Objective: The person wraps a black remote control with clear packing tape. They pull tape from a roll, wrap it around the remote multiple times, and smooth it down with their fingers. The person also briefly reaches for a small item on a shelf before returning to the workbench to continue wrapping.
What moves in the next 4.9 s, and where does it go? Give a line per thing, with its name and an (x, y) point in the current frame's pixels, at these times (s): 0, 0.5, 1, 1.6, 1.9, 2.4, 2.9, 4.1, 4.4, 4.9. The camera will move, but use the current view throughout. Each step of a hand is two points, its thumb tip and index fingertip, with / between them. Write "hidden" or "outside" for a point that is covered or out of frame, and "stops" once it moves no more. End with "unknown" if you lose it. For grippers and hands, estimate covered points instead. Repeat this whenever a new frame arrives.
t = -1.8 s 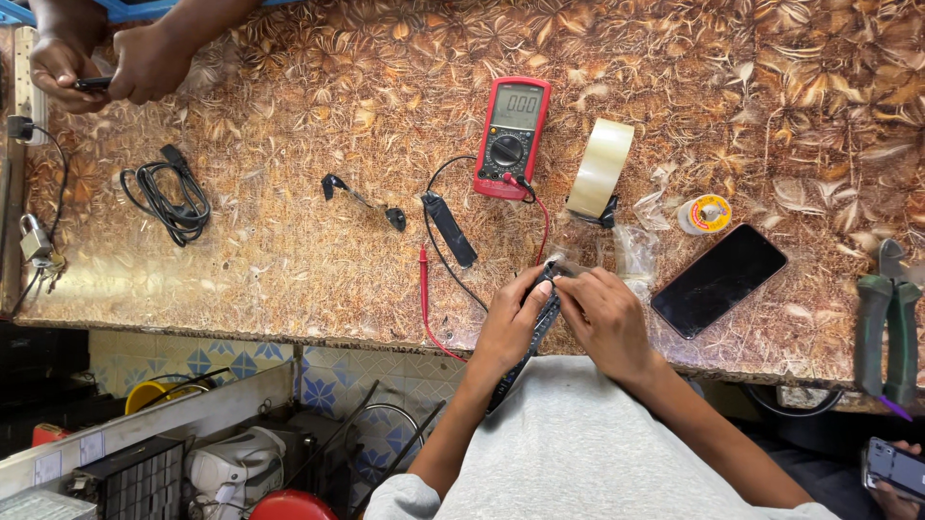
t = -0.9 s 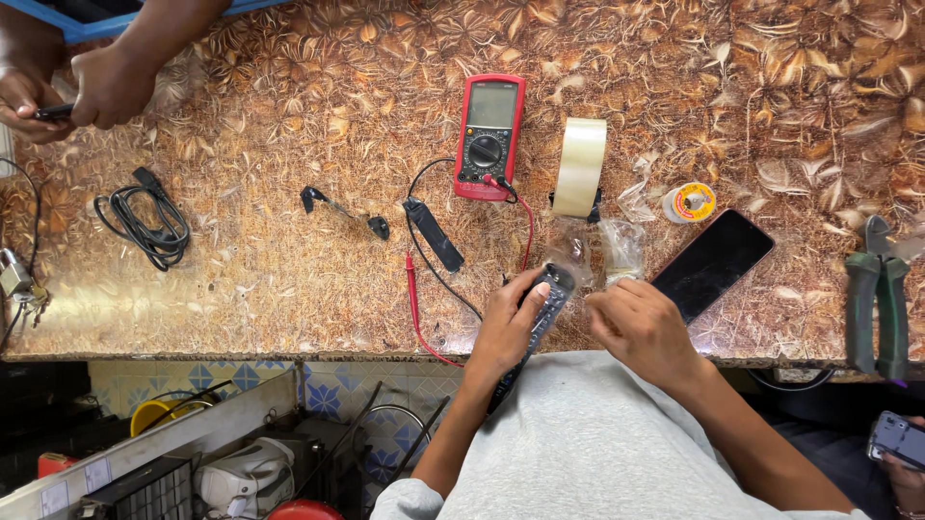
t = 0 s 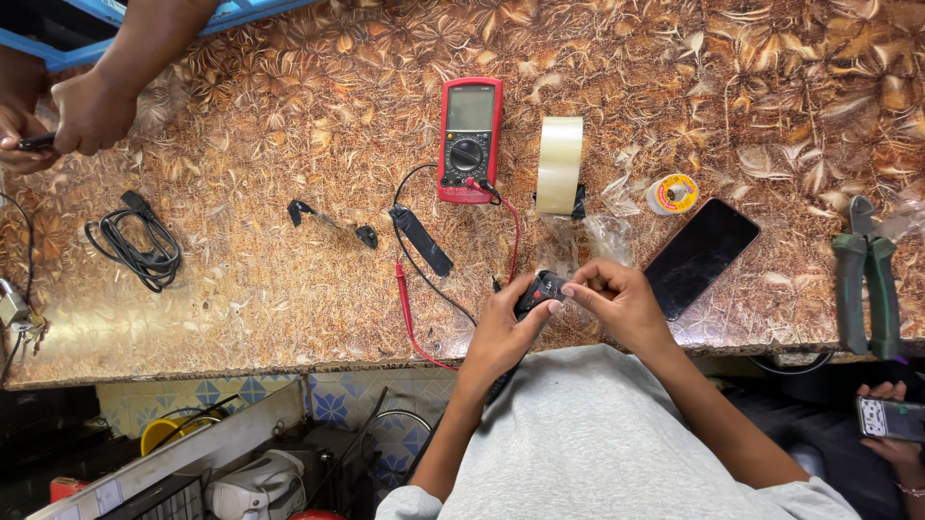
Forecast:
black remote control: (523, 321) (523, 331) (514, 336) (516, 342) (515, 343) (514, 341) (518, 329) (510, 305) (501, 299) (498, 290)
roll of clear packing tape: (559, 166) (559, 166) (559, 166) (559, 166) (559, 166) (558, 179) (591, 157) (569, 284) (550, 325) (536, 355)
left hand: (561, 312)/(557, 288) (557, 313)/(555, 290) (547, 308)/(546, 289) (545, 313)/(546, 298) (548, 311)/(550, 304) (547, 310)/(546, 293) (544, 298)/(545, 286) (495, 262)/(502, 240) (488, 266)/(472, 250) (482, 277)/(489, 250)
right hand: (569, 299)/(572, 294) (639, 227)/(637, 237) (605, 251)/(608, 247) (676, 132)/(686, 143) (678, 134)/(710, 127) (566, 180)/(575, 209) (600, 173)/(607, 183) (603, 360)/(588, 328) (579, 396)/(577, 382) (560, 418)/(564, 410)

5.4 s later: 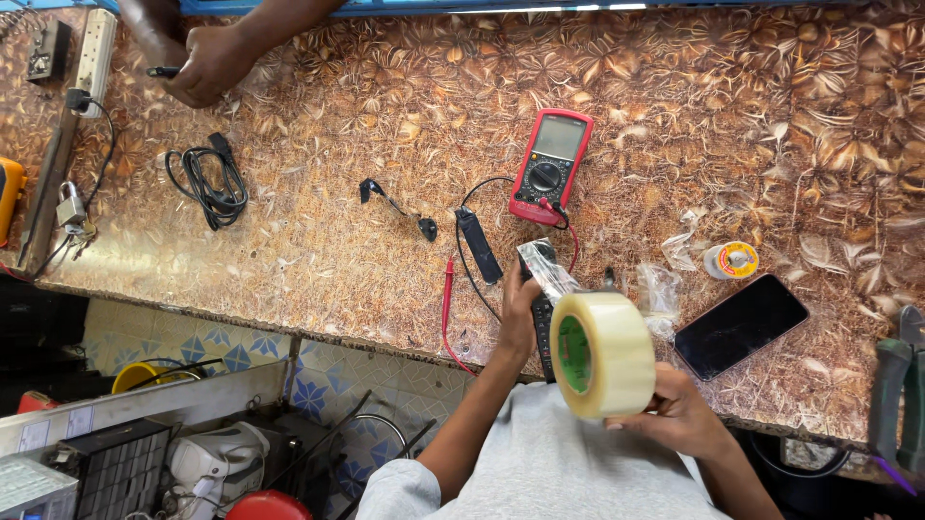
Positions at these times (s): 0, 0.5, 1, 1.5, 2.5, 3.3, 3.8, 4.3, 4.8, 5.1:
black remote control: (543, 315) (559, 321) (551, 304) (555, 297) (540, 301) (572, 324) (576, 328) (580, 325) (558, 321) (552, 313)
roll of clear packing tape: (601, 355) (669, 314) (596, 360) (582, 364) (567, 371) (687, 219) (664, 138) (684, 163) (653, 308) (609, 367)
left hand: (539, 288)/(519, 266) (571, 285)/(572, 284) (550, 267)/(541, 245) (541, 272)/(555, 252) (527, 250)/(540, 248) (562, 279)/(586, 252) (603, 283)/(605, 271) (609, 276)/(612, 271) (578, 269)/(581, 256) (552, 273)/(562, 252)
right hand: (609, 435)/(612, 421) (683, 418)/(681, 394) (608, 447)/(627, 435) (592, 437)/(599, 427) (583, 437)/(583, 430) (731, 281)/(704, 249) (730, 138)/(694, 127) (754, 184)/(696, 148) (699, 393)/(676, 361) (642, 454)/(644, 434)

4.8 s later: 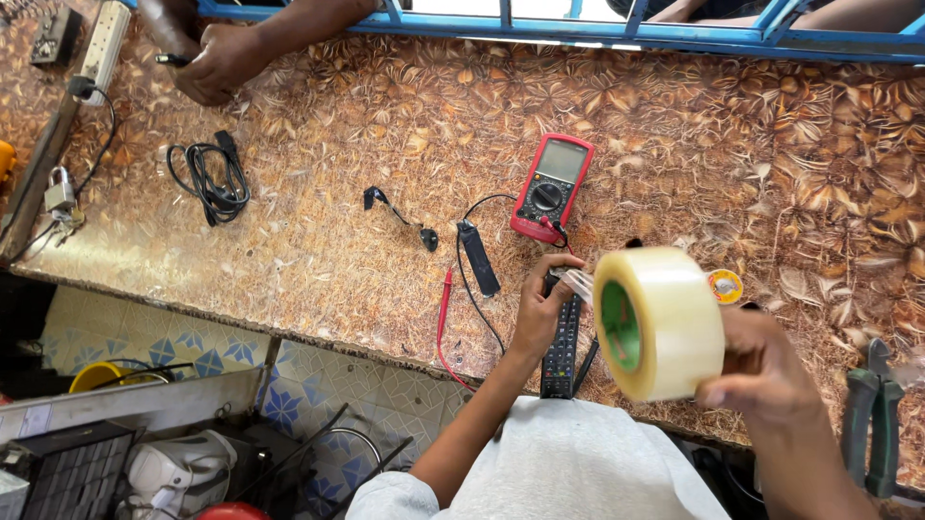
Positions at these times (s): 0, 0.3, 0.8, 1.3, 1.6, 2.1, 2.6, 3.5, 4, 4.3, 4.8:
black remote control: (559, 335) (551, 328) (553, 321) (556, 313) (561, 312) (562, 308) (590, 313) (590, 306) (578, 314) (580, 315) (584, 319)
roll of clear packing tape: (658, 324) (609, 382) (587, 401) (573, 381) (574, 384) (571, 382) (583, 390) (582, 392) (575, 391) stops
black phone flex cable part: (633, 244) (633, 244) (633, 244) (633, 244) (633, 244) (633, 244) (633, 244) (633, 244) (633, 244) (633, 244) (619, 295)
crumpled clear plastic wrapper: (651, 319) (651, 319) (651, 319) (651, 319) (651, 319) (651, 319) hidden hidden (645, 297) (663, 272) (662, 308)
left hand: (581, 286)/(583, 274) (553, 290)/(564, 270) (537, 291)/(562, 249) (563, 272)/(566, 249) (568, 292)/(542, 267) (566, 321)/(554, 331) (589, 331)/(578, 333) (585, 335)/(576, 337) (571, 337)/(561, 340) (568, 338)/(558, 342) (564, 337)/(553, 341)
right hand: (700, 405)/(677, 374) (638, 466)/(639, 448) (605, 481)/(623, 468) (582, 446)/(578, 436) (582, 448)/(580, 441) (580, 447)/(577, 441) (627, 318)/(603, 297) (598, 317)/(594, 327) (642, 318)/(630, 319) (636, 304)/(624, 299) (583, 311)/(588, 279)

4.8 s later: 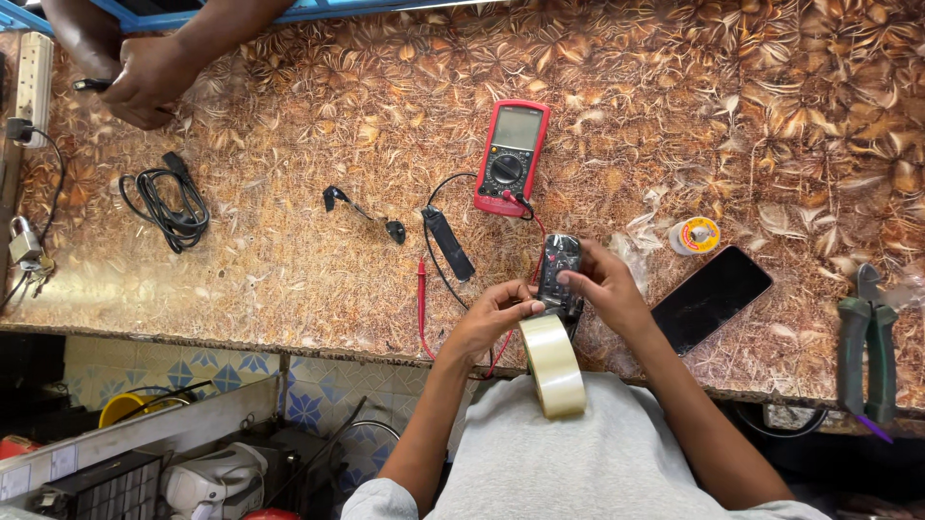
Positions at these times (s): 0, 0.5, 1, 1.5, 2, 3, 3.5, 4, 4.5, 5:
black remote control: (558, 290) (557, 291) (552, 292) (557, 292) (564, 294) (565, 287) (548, 276) (555, 268) (560, 271) (579, 274)
roll of clear packing tape: (552, 367) (551, 369) (549, 367) (551, 370) (555, 371) (555, 367) (556, 361) (566, 364) (572, 363) (574, 361)
black phone flex cable part: (572, 310) (572, 317) (722, 240) (768, 244) (793, 242) stops
left hand: (541, 311)/(531, 316) (544, 312)/(532, 316) (538, 317)/(523, 319) (539, 319)/(530, 322) (543, 314)/(532, 318) (541, 314)/(529, 317) (535, 314)/(523, 317) (537, 315)/(527, 319) (551, 321)/(536, 322) (564, 319)/(550, 321)
right hand: (554, 283)/(556, 249) (572, 336)/(569, 327) (748, 250)/(771, 233) (792, 221)/(799, 213) (596, 312)/(592, 304) (584, 306)/(574, 318) (569, 331)/(557, 319) (574, 330)/(556, 314) (578, 325)/(565, 311) (572, 316)/(569, 309)

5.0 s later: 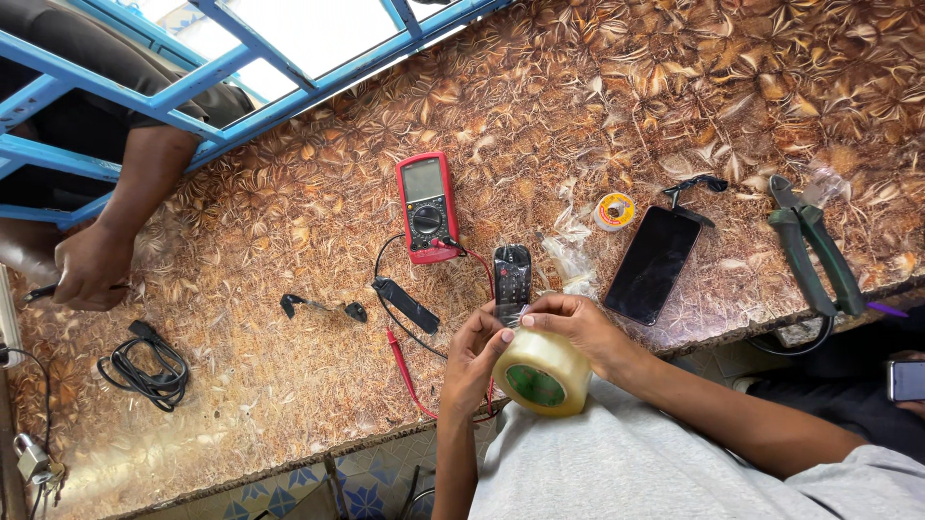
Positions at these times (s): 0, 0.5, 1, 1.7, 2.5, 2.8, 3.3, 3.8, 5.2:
black remote control: (512, 292) (520, 304) (518, 342) (535, 348) (539, 348) (536, 344) (540, 354) (493, 337) (435, 295)
roll of clear packing tape: (542, 373) (556, 363) (607, 348) (613, 366) (612, 368) (611, 368) (615, 376) (581, 363) (604, 360)
left hand: (513, 339)/(505, 345) (488, 327)/(498, 308) (527, 327)/(530, 322) (539, 337)/(552, 341) (535, 335)/(557, 329) (545, 373)/(552, 313) (563, 354)/(563, 332) (493, 337)/(486, 310) (339, 263)/(335, 250)
right hand: (526, 330)/(524, 324) (538, 320)/(537, 313) (572, 315)/(572, 314) (567, 343)/(568, 344) (566, 343)/(565, 343) (568, 341)/(565, 341) (568, 347)/(568, 351) (568, 333)/(548, 307) (620, 359)/(613, 356)

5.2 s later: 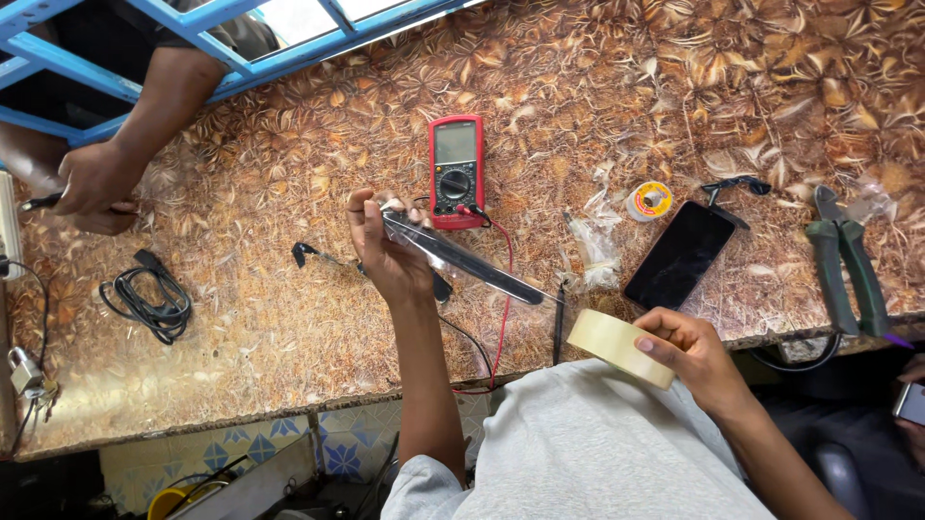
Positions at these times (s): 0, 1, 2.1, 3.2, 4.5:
black remote control: (462, 260) (564, 289) (572, 289) (558, 288) (672, 316)
roll of clear packing tape: (622, 348) (595, 327) (610, 322) hidden (814, 394)
left hand: (370, 213)/(366, 199) (492, 267)/(467, 213) (531, 270)/(500, 224) (533, 284)/(507, 231) (653, 346)/(678, 301)
right hand: (639, 349)/(631, 346) (622, 359)/(631, 323) (597, 351)/(632, 296) (602, 346)/(584, 306) (659, 387)/(659, 281)

